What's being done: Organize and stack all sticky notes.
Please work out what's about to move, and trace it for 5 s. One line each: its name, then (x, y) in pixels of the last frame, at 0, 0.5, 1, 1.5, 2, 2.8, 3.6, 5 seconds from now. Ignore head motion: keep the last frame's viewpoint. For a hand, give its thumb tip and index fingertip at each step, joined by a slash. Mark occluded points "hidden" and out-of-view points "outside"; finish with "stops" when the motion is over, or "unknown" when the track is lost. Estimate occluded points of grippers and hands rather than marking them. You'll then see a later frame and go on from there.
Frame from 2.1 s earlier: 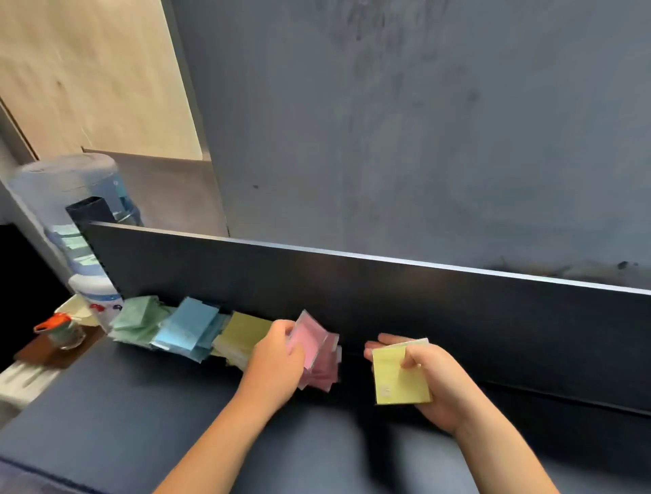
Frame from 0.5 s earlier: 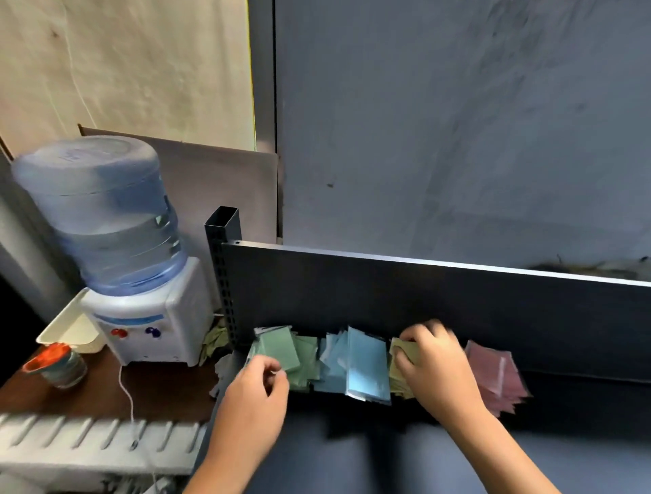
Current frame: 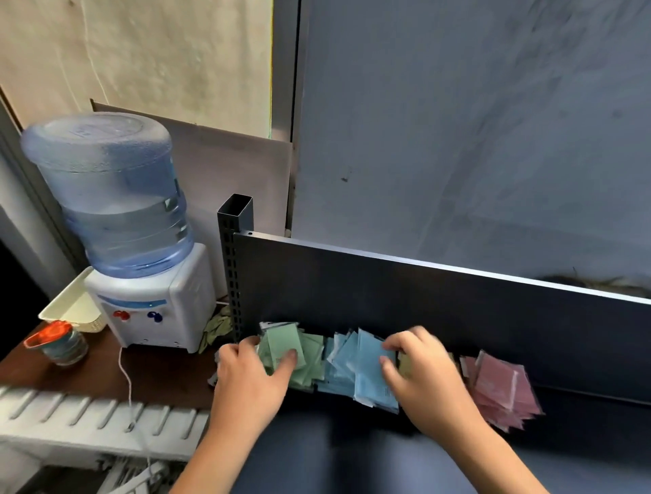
small green sticky note packs: (284, 346) (235, 381) (230, 414) (220, 416) (214, 417) (216, 448) (221, 452) (221, 452)
square green sticky note pack: hidden (277, 346) (265, 356) (272, 362) (279, 360) (280, 447) stops
large green sticky note pack: hidden hidden hidden hidden hidden (269, 363) (294, 422) (355, 462)
stack of green sticky note packs: (307, 363) (307, 363) (307, 363) (307, 363) (307, 363) (307, 363) (307, 363) (260, 363)
left hand: (293, 353)/(262, 346) (237, 389)/(238, 387) (227, 423)/(235, 425) (221, 407)/(230, 413) (215, 402)/(224, 412) (226, 424)/(208, 435) (229, 381)/(219, 368) (277, 491)/(282, 403)
right hand: (383, 362)/(384, 353) (274, 384)/(288, 339) (265, 355)/(274, 354) (249, 389)/(258, 369) (274, 397)/(281, 342) (263, 403)/(277, 357) (302, 460)/(306, 407) (265, 379)/(272, 343)

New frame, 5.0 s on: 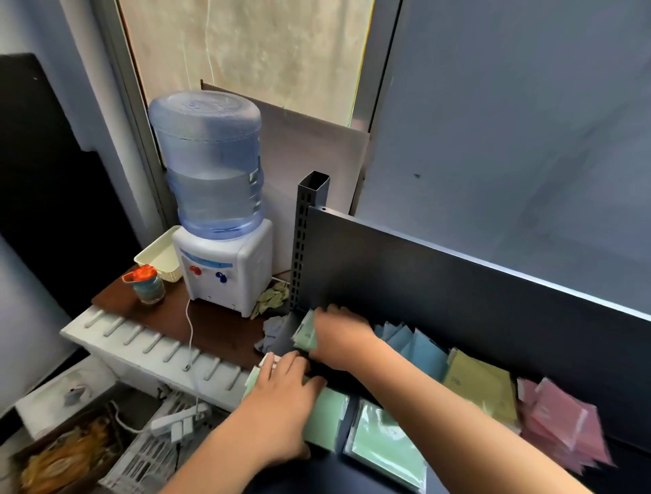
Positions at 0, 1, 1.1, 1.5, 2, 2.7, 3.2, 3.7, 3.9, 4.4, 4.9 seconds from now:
large green sticky note pack: (388, 444) (388, 444) (388, 444) (388, 444) (388, 444) hidden hidden (379, 441) (378, 440) (383, 435) (370, 410)
stack of green sticky note packs: (308, 333) (311, 333) (311, 333) (308, 335) (341, 374) (396, 469) (410, 451) (404, 454) (403, 456) (417, 457) (406, 431)
left hand: (309, 449)/(325, 373) (266, 376)/(287, 351) (268, 372)/(290, 347) (266, 372)/(280, 347) (276, 386)/(284, 356) (335, 401)/(352, 382) (353, 405)/(376, 389) (315, 389)/(341, 369) (323, 385)/(351, 370) (384, 411)/(374, 381) (339, 377)/(344, 353)
right hand: (311, 349)/(322, 318) (314, 357)/(327, 324) (319, 360)/(328, 326) (311, 361)/(325, 320) (343, 415)/(344, 342) outside/(385, 452) (393, 493)/(393, 437) (383, 483)/(390, 402) (383, 493)/(394, 432) (372, 475)/(377, 387) (374, 409)/(383, 358)

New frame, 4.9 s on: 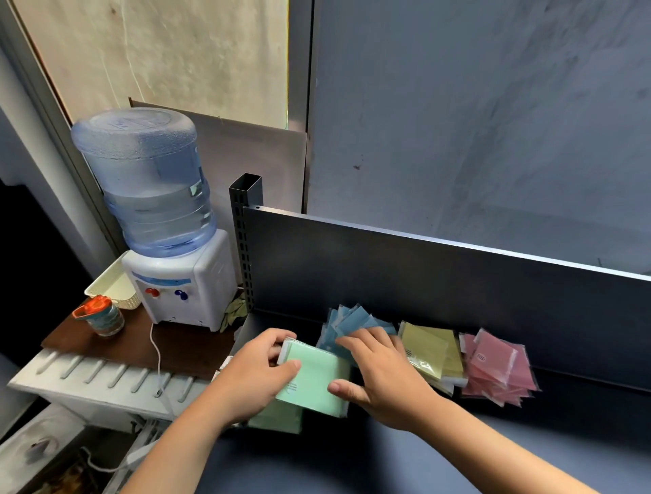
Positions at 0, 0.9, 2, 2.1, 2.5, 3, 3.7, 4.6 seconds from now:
small green sticky note packs: (227, 392) (227, 392) (233, 383) (230, 381) (226, 383) (245, 382) (271, 332) (280, 334)
square green sticky note pack: (277, 416) (277, 416) (279, 416) (278, 415) (280, 348) (275, 334) (283, 320) (288, 315)
large green sticky note pack: (314, 381) (276, 300) (255, 291) (255, 291) (255, 291) (255, 291) (255, 291) (279, 292)
stack of green sticky note packs: (313, 377) (256, 306) (189, 295) (189, 295) (189, 295) (189, 295) (243, 292) (273, 297)
left hand: (295, 362)/(298, 340) (273, 320)/(250, 286) (250, 362)/(262, 346) (249, 359)/(261, 336) (247, 388)/(234, 358) (268, 394)/(238, 380) (286, 344)/(248, 304) (295, 348)/(259, 304)
right hand: (326, 383)/(337, 338) (274, 403)/(296, 363) (260, 424)/(286, 390) (261, 421)/(286, 389) (288, 352)/(287, 337) (285, 324)/(283, 314) (295, 316)/(311, 300) (298, 333)/(315, 298)

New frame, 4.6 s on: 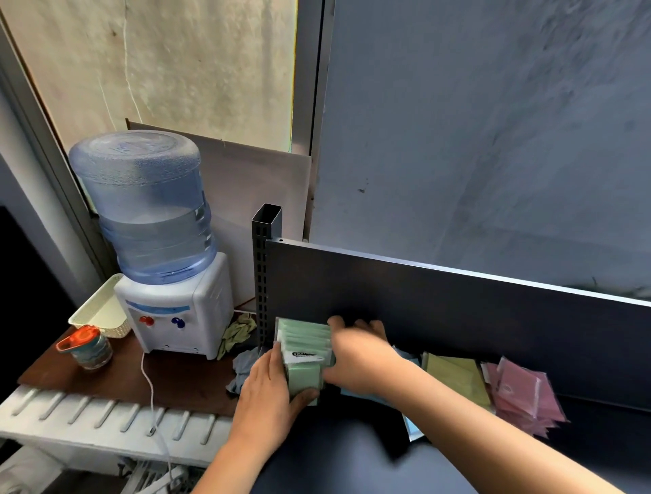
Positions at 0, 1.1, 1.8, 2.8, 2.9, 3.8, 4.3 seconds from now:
large blue sticky note pack: (413, 420) (413, 420) (413, 420) (401, 406) (392, 424) (378, 481) (378, 481)
small blue sticky note pack: hidden hidden hidden hidden (465, 387) (413, 370) (335, 459)
left hand: (317, 385)/(275, 338) (309, 393)/(298, 341) (344, 378)/(310, 338) (363, 421)/(379, 420) (356, 429)/(367, 439) (408, 397)/(398, 390) (297, 454)/(275, 466)
right hand: (320, 369)/(335, 330) (329, 359)/(331, 340) (386, 325)/(374, 321) (441, 373)/(424, 360) (424, 376)/(400, 356) (370, 374)/(377, 337) (383, 386)/(368, 355)

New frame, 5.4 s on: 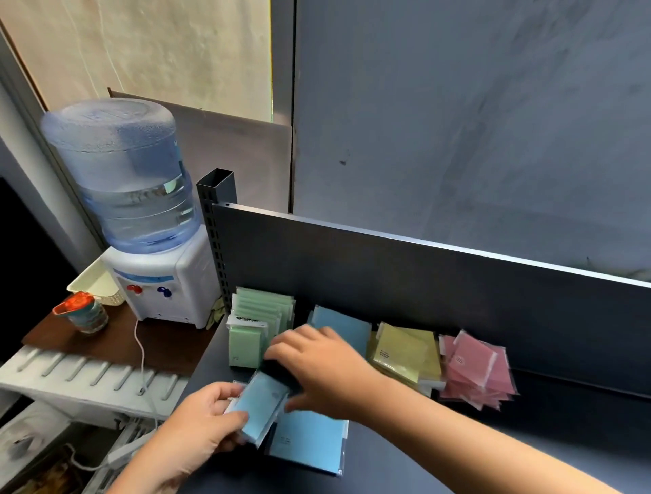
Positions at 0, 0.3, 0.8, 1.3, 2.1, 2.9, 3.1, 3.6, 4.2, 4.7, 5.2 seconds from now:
small blue sticky note pack: (258, 404) (245, 413) (240, 410) stops
large blue sticky note pack: hidden (321, 333) (318, 331) (302, 339) (322, 400) (313, 426) stops
blue sticky note pack with white label: hidden hidden hidden hidden (249, 381) (349, 428) (380, 438) (381, 434) (379, 420) (385, 447) (385, 447)
square blue sticky note packs: hidden hidden hidden hidden (329, 337) (329, 337) (336, 335) (333, 342) (333, 369) (402, 445) (417, 446)
left hand: (243, 422)/(247, 403) (241, 419)/(221, 417) (251, 387)/(237, 375) (286, 326)/(310, 334) (221, 387)/(243, 369) (318, 388)/(321, 387) (353, 355)/(342, 332) (322, 363)/(343, 330) (350, 395)/(336, 337) (429, 492)/(395, 407) (424, 484)/(417, 405)
right hand: (285, 404)/(272, 353) (332, 355)/(339, 320) (324, 358)/(330, 317) (294, 387)/(295, 310) (333, 374)/(319, 362) (370, 406)/(369, 408) (400, 418)/(396, 410) (408, 463)/(409, 432) (408, 448)/(434, 462) (435, 488)/outside (424, 371)/(427, 380)

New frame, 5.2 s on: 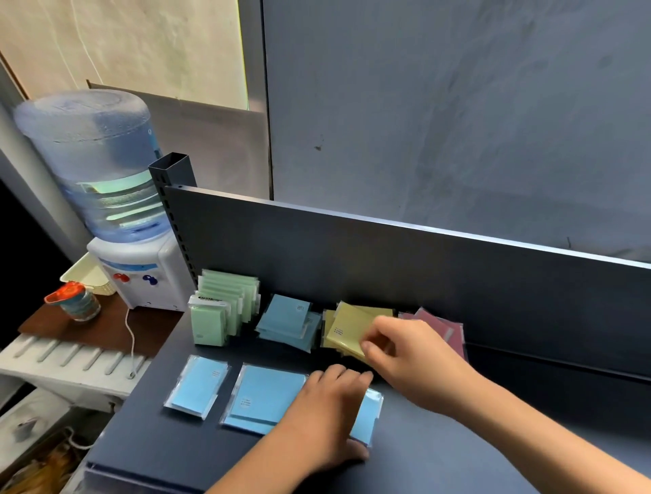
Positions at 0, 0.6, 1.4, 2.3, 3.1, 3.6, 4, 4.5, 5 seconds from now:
large blue sticky note pack: (261, 406) (261, 406) (261, 406) (261, 406) (261, 406) (261, 406) (249, 394) (258, 394) hidden
small blue sticky note pack: (197, 387) (197, 387) (197, 387) (206, 383) (207, 390) (200, 394) (204, 389) (200, 396) (205, 373)
small blue sticky note pack: (199, 384) (199, 384) (199, 384) (214, 380) (218, 387) (213, 392) (215, 387) (210, 395) (216, 371)
large blue sticky note pack: (267, 394) (267, 394) (267, 394) (267, 394) (267, 394) (267, 394) (252, 390) (260, 390) hidden
blue sticky note pack with white label: (366, 423) (366, 423) (366, 423) (366, 423) (366, 423) (366, 423) (366, 423) (344, 417) (270, 385)
square blue sticky note packs: (361, 414) (340, 411) (337, 401) (337, 405) (337, 405) (337, 405) (336, 407) (333, 409) (252, 381)
stack of blue sticky note packs: (290, 328) (290, 328) (290, 328) (273, 324) (267, 329) (253, 390) (251, 385) (261, 385) hidden
left hand: (368, 449)/(368, 377) (231, 389)/(238, 377) (287, 338)/(294, 300) (207, 410)/(212, 362) (202, 404)/(216, 351) (199, 416)/(212, 352) (201, 407)/(217, 345) (199, 420)/(215, 353) (201, 406)/(218, 333)
right hand: (364, 341)/(366, 350) (277, 319)/(286, 313) (337, 453)/(350, 428) (277, 347)/(286, 321) (267, 356)/(274, 313) (254, 434)/(250, 364) (253, 422)/(253, 337) (341, 450)/(331, 377) (262, 424)/(260, 354)

